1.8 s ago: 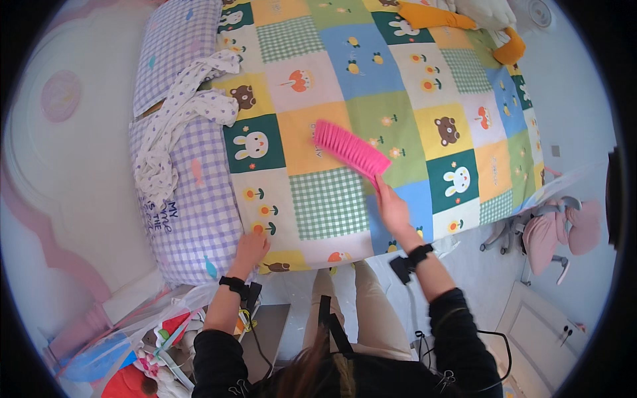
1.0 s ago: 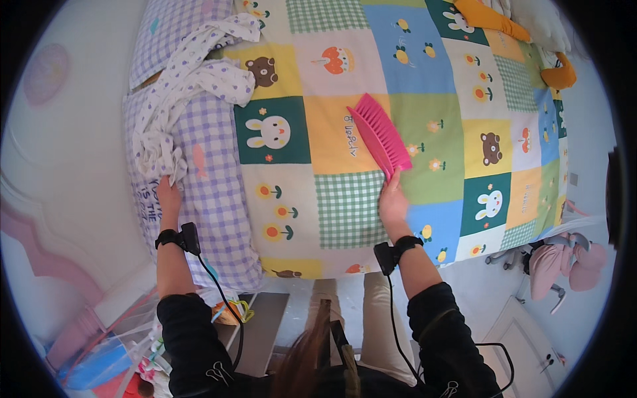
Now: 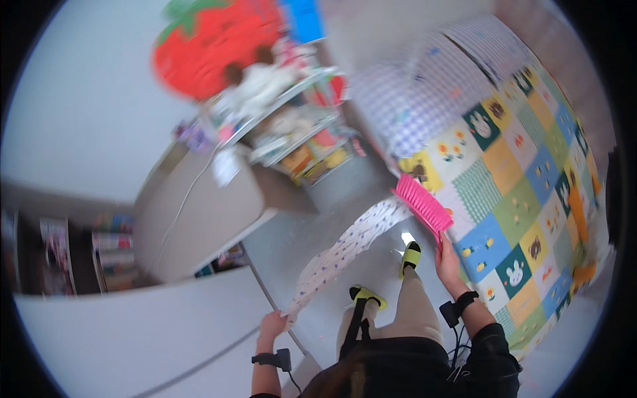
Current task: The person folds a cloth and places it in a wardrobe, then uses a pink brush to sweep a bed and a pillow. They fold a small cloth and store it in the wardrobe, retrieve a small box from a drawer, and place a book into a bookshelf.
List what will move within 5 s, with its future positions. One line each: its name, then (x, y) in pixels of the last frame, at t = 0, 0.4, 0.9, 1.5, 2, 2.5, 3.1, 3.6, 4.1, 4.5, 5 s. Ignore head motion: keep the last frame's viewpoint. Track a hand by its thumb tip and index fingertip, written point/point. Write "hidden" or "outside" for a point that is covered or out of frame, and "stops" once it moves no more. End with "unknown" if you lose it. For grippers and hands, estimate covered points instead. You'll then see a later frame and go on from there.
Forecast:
pink bed brush: (425, 206) (219, 215) (196, 208) (181, 225) stops
white pants with purple print: (346, 247) (263, 348) (217, 364) (213, 366) (219, 357) (198, 355) (204, 387) outside outside outside outside
white wardrobe door with black handle: (224, 383) (224, 383) (224, 383) (224, 383) outside outside outside outside outside stops
left hand: (287, 315)/(282, 317) (258, 341)/(256, 339) (216, 386)/(215, 386) (197, 384)/(197, 383) (156, 385)/(158, 388) (163, 391)/(168, 396) outside outside outside outside outside
right hand: (439, 250)/(442, 231) (272, 217)/(256, 205) (228, 194)/(223, 187) (227, 341)/(219, 343) (198, 338)/(195, 329) (185, 339)/(183, 340) (197, 377)/(200, 382) outside outside outside (193, 397)/(187, 394)

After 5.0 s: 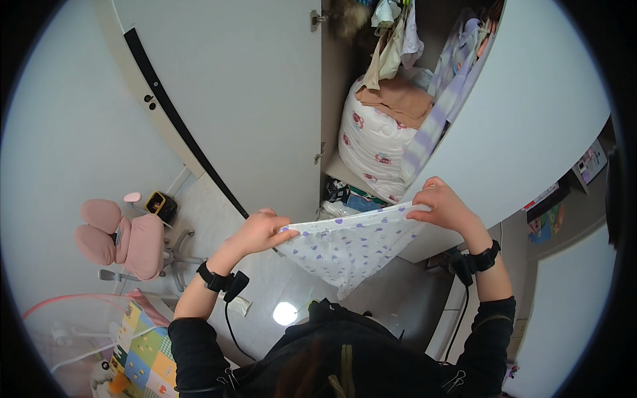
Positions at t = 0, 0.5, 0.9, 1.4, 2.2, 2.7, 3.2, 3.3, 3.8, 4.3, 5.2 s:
white pants with purple print: (348, 247) (338, 239) (337, 242) (341, 213) (364, 138) (351, 98) (371, 85) (390, 90) (418, 14) (381, 104) (365, 148)
left hand: (298, 234)/(288, 232) (286, 223)/(279, 212) (316, 227)/(312, 221) (272, 198)/(264, 192) (352, 122)/(352, 102) (335, 73)/(340, 63) (370, 37)/(386, 28) (396, 43)/(419, 36) outside (357, 86)/(368, 103) (360, 117)/(368, 127)
right hand: (409, 216)/(417, 209) (392, 210)/(402, 201) (357, 227)/(365, 219) (401, 155)/(410, 150) (363, 101)/(357, 99) (356, 92)/(355, 73) (352, 153)/(351, 118) (353, 127)/(360, 96) (417, 49)/(458, 32) (399, 75)/(394, 72) (400, 137)/(393, 135)

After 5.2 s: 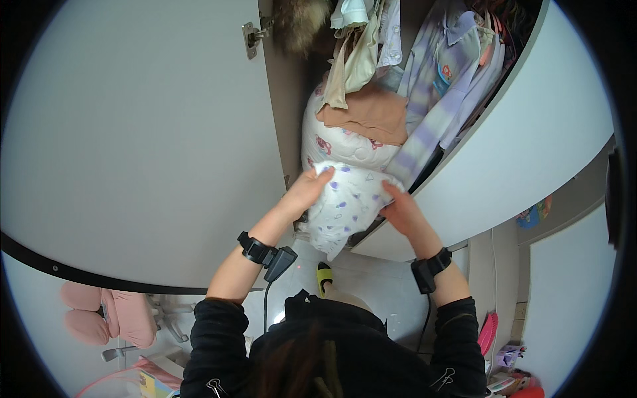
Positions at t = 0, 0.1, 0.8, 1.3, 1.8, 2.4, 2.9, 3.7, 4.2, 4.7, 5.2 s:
white pants with purple print: (345, 204) (342, 205) (345, 215) (352, 218) (378, 238) (526, 275) (497, 294) (468, 298) (386, 182) (378, 124) (372, 131)
left hand: (335, 169)/(345, 177) (327, 166)/(334, 174) (325, 212)/(316, 179) (328, 211)/(331, 200) (345, 238)/(344, 236) (538, 250)/(541, 246) (461, 305)/(460, 304) (454, 296)/(455, 290) (382, 154)/(384, 135) (345, 146)/(336, 118) (321, 163)/(318, 148)
right hand: (385, 183)/(375, 177) (396, 173)/(381, 171) (365, 201)/(360, 181) (377, 197)/(376, 172) (399, 255)/(397, 243) (561, 281)/(565, 281) (474, 332)/(476, 328) (463, 303)/(465, 290) (395, 189)/(396, 175) (355, 112)/(368, 101) (358, 113)/(374, 102)

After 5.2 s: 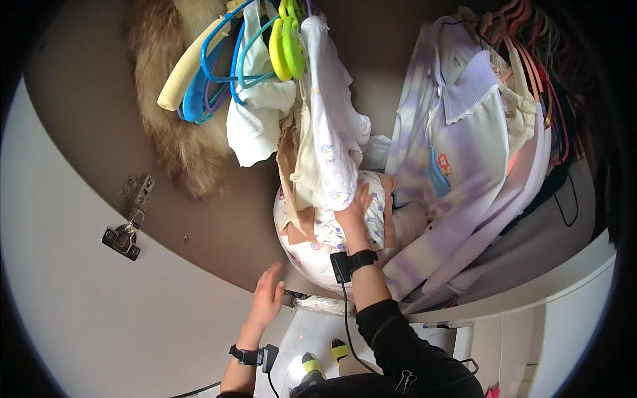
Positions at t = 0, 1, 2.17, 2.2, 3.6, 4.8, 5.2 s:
white pants with purple print: (353, 217) (334, 334) hidden hidden hidden hidden hidden
white wardrobe door with black handle: (95, 303) (104, 303) (343, 220) (337, 215) hidden hidden hidden
left hand: (283, 284)/(279, 266) (137, 394)/(130, 378) (315, 352)/(317, 336) (298, 356)/(298, 339) (166, 143)/(167, 150) (167, 100)/(167, 102) (171, 84)/(171, 86)
right hand: (336, 198)/(355, 179) (283, 391)/(293, 375) (332, 333)/(343, 316) (317, 335)/(325, 318) (194, 129)/(208, 118) (188, 94)/(189, 94) (186, 88)/(188, 89)

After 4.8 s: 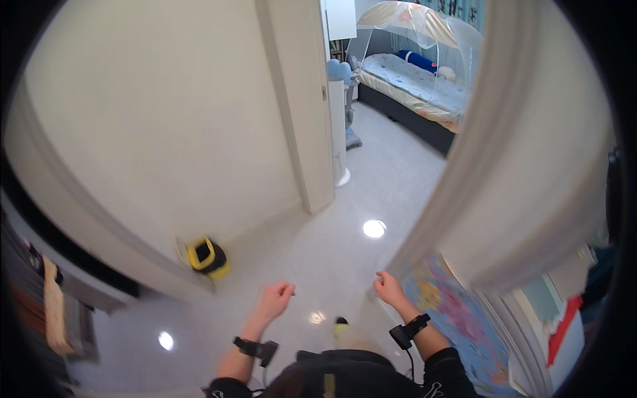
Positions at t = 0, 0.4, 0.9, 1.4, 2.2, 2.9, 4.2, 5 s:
blue desk chair: (341, 85) (341, 85) (341, 85) (337, 84) (354, 89) (377, 84) stops
desk drawer: hidden hidden hidden hidden (329, 67) (329, 67) (302, 94) (319, 78)
left hand: (294, 288)/(292, 292) (338, 155)/(335, 158) (373, 90)/(367, 87) (345, 81)/(337, 79) (369, 78)/(363, 75) (395, 75)/(390, 73) (317, 86)/(307, 84) (316, 85)/(307, 82)
right hand: (373, 282)/(377, 274) (375, 199)/(379, 200) (406, 132)/(407, 133) (373, 86)/(372, 83) (382, 91)/(382, 91) (391, 71)/(392, 70) (307, 101)/(304, 108) (336, 77)/(333, 75)

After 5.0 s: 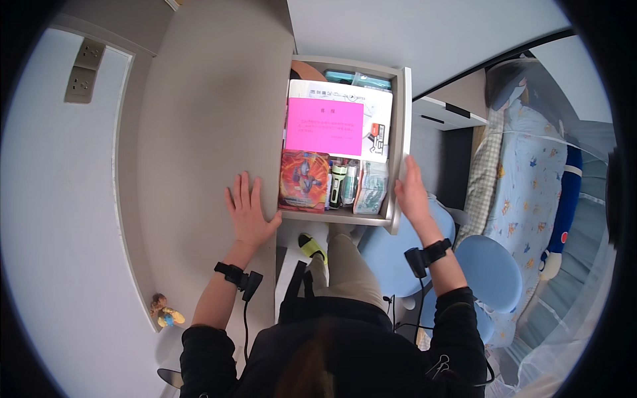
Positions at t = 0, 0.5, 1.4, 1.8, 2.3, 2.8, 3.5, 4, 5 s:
blue desk chair: (443, 274) (443, 274) (443, 274) (443, 274) (443, 274) (443, 274) (428, 267) (345, 248) (302, 245)
desk drawer: (343, 142) (343, 144) (316, 138) (286, 151) (284, 176) (284, 176) (284, 176) (284, 176) hidden
bunch of banknotes: (371, 189) (366, 180) (248, 213) (246, 210) (310, 231) (422, 328) (463, 331) (398, 324) (321, 346)
left hand: (277, 212)/(255, 178) (279, 212)/(255, 179) (232, 210)/(223, 193) (232, 212)/(223, 194) (302, 237)/(305, 224) (425, 327)/(426, 321) (461, 330)/(463, 328) (391, 325)/(396, 319) (315, 354)/(310, 345)
right hand: (399, 181)/(407, 158) (372, 193)/(367, 185) (359, 159)/(337, 162) (305, 157)/(280, 172) (444, 316)/(452, 305) (480, 335)/(482, 328) (471, 292)/(480, 285) (425, 266)/(438, 253) (368, 300)/(367, 288)

